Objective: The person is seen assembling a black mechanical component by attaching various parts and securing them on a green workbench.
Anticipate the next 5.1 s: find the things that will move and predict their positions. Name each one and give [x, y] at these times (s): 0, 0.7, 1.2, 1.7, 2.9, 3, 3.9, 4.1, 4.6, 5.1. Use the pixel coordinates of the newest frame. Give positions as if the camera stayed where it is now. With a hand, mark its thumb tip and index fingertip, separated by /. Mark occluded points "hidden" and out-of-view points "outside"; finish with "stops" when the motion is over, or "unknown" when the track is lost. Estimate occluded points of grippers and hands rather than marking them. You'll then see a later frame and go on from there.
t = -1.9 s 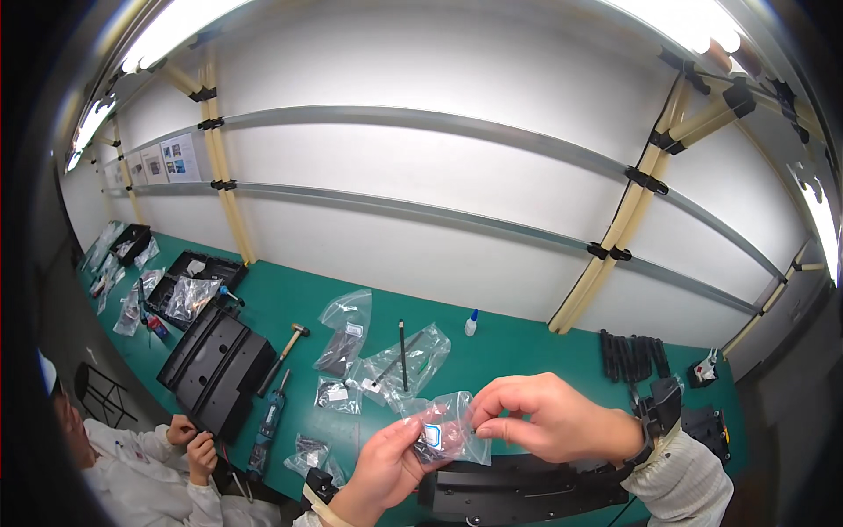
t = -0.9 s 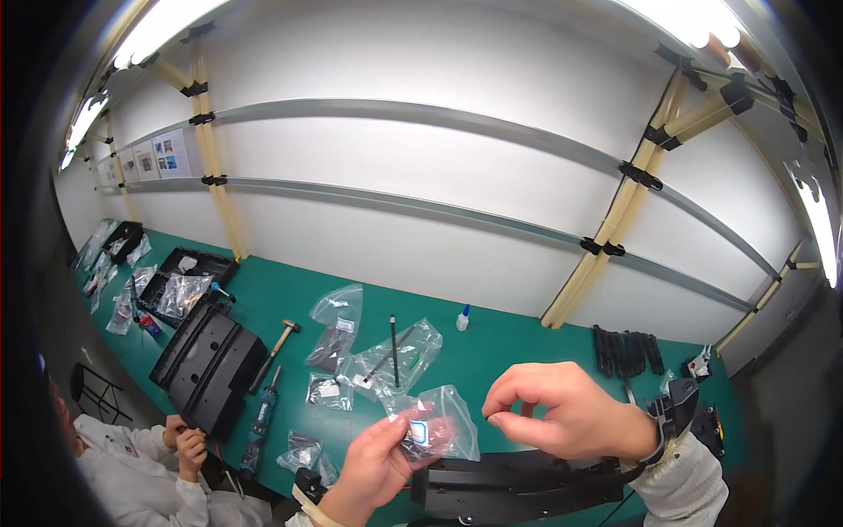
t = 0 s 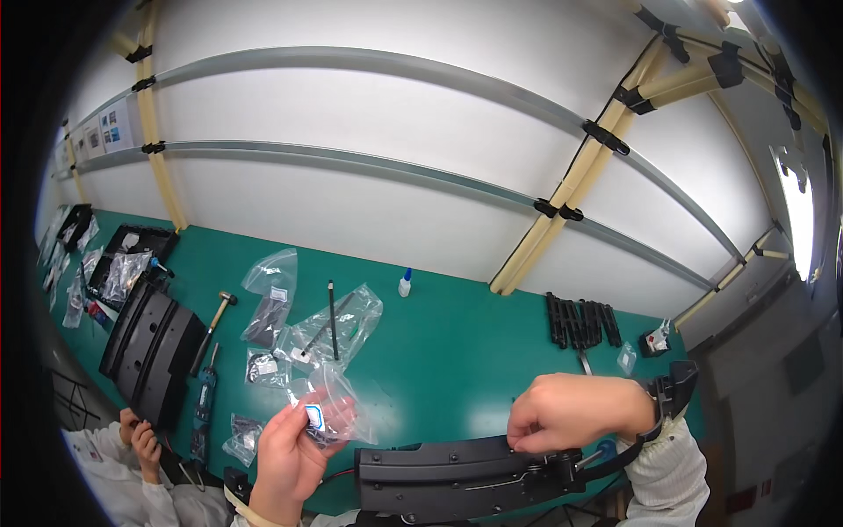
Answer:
clear zip bag of black fasteners with blue-edged label: [341, 411] [349, 419] [357, 467] [377, 488] [320, 432] [323, 434] [346, 522] outside [338, 524] outside
right hand: [524, 447]/[524, 444] [477, 430]/[469, 418] [396, 483]/[377, 478] [407, 504]/[392, 499] [414, 490]/[403, 486] [410, 494]/[405, 487] outside outside outside outside

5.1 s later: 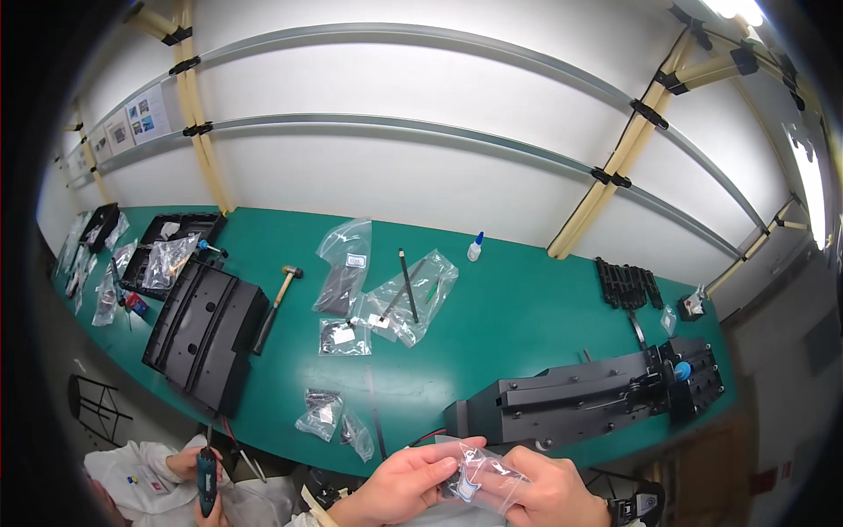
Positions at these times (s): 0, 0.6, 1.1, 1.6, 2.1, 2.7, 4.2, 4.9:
clear zip bag of black fasteners with blue-edged label: [478, 477] [475, 474] [465, 465] [477, 452] [483, 451] [474, 442] [454, 423] [448, 422]
left hand: [449, 460]/[473, 443] [452, 478]/[471, 432] [444, 465]/[461, 425] [448, 456]/[468, 427] [448, 455]/[468, 427] [435, 443]/[453, 423] [415, 430]/[427, 405] [410, 428]/[421, 403]
right hand: [491, 493]/[479, 479] [492, 487]/[483, 477] [494, 490]/[492, 479] [515, 474]/[525, 467] [532, 464]/[539, 456] [593, 430]/[599, 424] [585, 416]/[590, 408] [628, 407]/[633, 400]

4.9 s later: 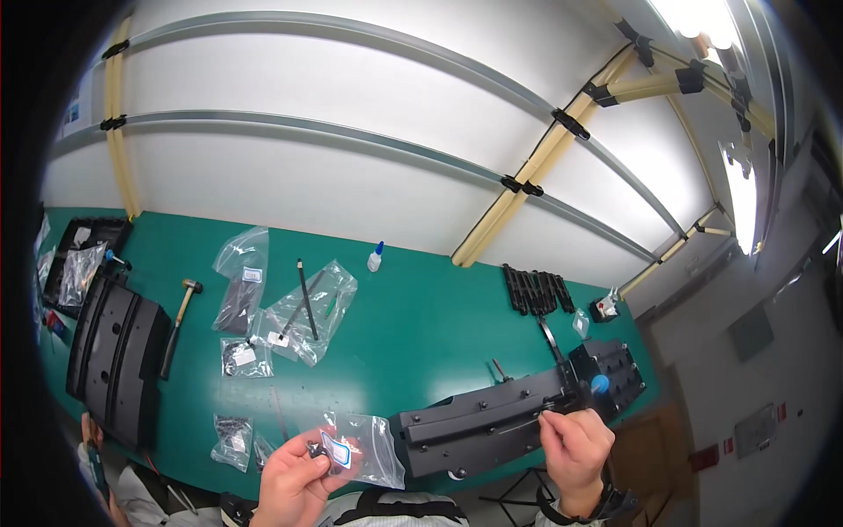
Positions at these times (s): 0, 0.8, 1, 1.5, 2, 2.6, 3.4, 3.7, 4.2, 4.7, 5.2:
clear zip bag of black fasteners with blue-edged label: [358, 449] [338, 454] [354, 463] [363, 489] [257, 398] [235, 395] stops
left hand: [321, 459]/[328, 431] [309, 458]/[315, 430] [325, 462]/[333, 439] [349, 489]/[355, 475] [241, 410]/[242, 399] [230, 465]/[228, 443] [263, 519]/[252, 514] outside outside outside outside
right hand: [547, 422]/[551, 416] [538, 463]/[543, 452] outside/[461, 518] [392, 518]/[405, 522] outside/[379, 524] [411, 501]/[407, 498] [410, 487]/[404, 480] [412, 491]/[405, 489] [421, 494]/[415, 492] [419, 496]/[417, 497] [413, 489]/[412, 485]

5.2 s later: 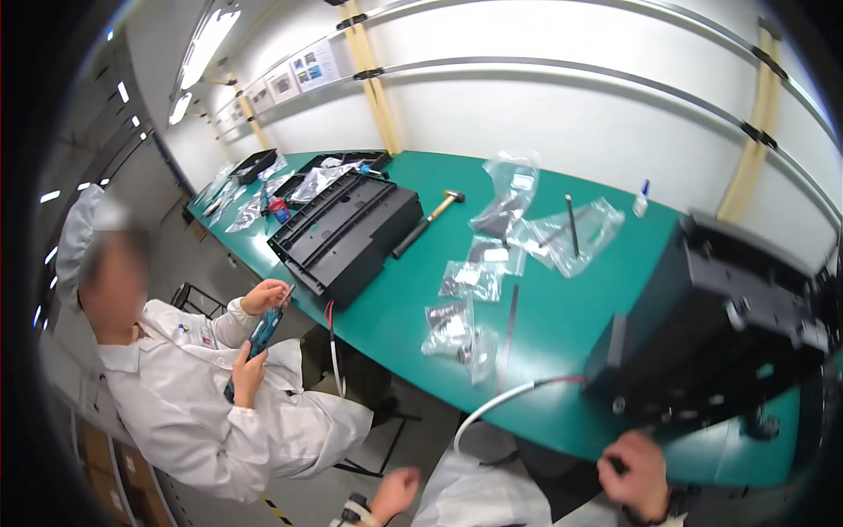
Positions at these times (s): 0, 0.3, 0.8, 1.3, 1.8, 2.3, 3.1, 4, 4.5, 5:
small clear bag of metal hardware: [447, 329] [447, 329] [393, 304] [531, 450] [549, 441] [566, 432] hidden [587, 461] [580, 466] [559, 433]
small metal washer: hidden hidden hidden hidden hidden hidden hidden [669, 464] [686, 465] [799, 305]
left hand: [414, 482]/[414, 477] [432, 348]/[427, 334] [380, 301]/[382, 305] [523, 463]/[520, 462] [572, 478]/[570, 476] [534, 430]/[548, 417] [550, 444]/[561, 423] [581, 454]/[588, 434] [576, 455]/[586, 438] [552, 426]/[558, 412]
right hand: [607, 459]/[609, 453] [608, 445]/[611, 441] [605, 442]/[607, 437] [537, 476]/[555, 467] [583, 481]/[584, 481] [568, 445]/[558, 433] [580, 454]/[574, 447] [677, 457]/[680, 452] [699, 459]/[706, 454] [801, 327]/[811, 311]

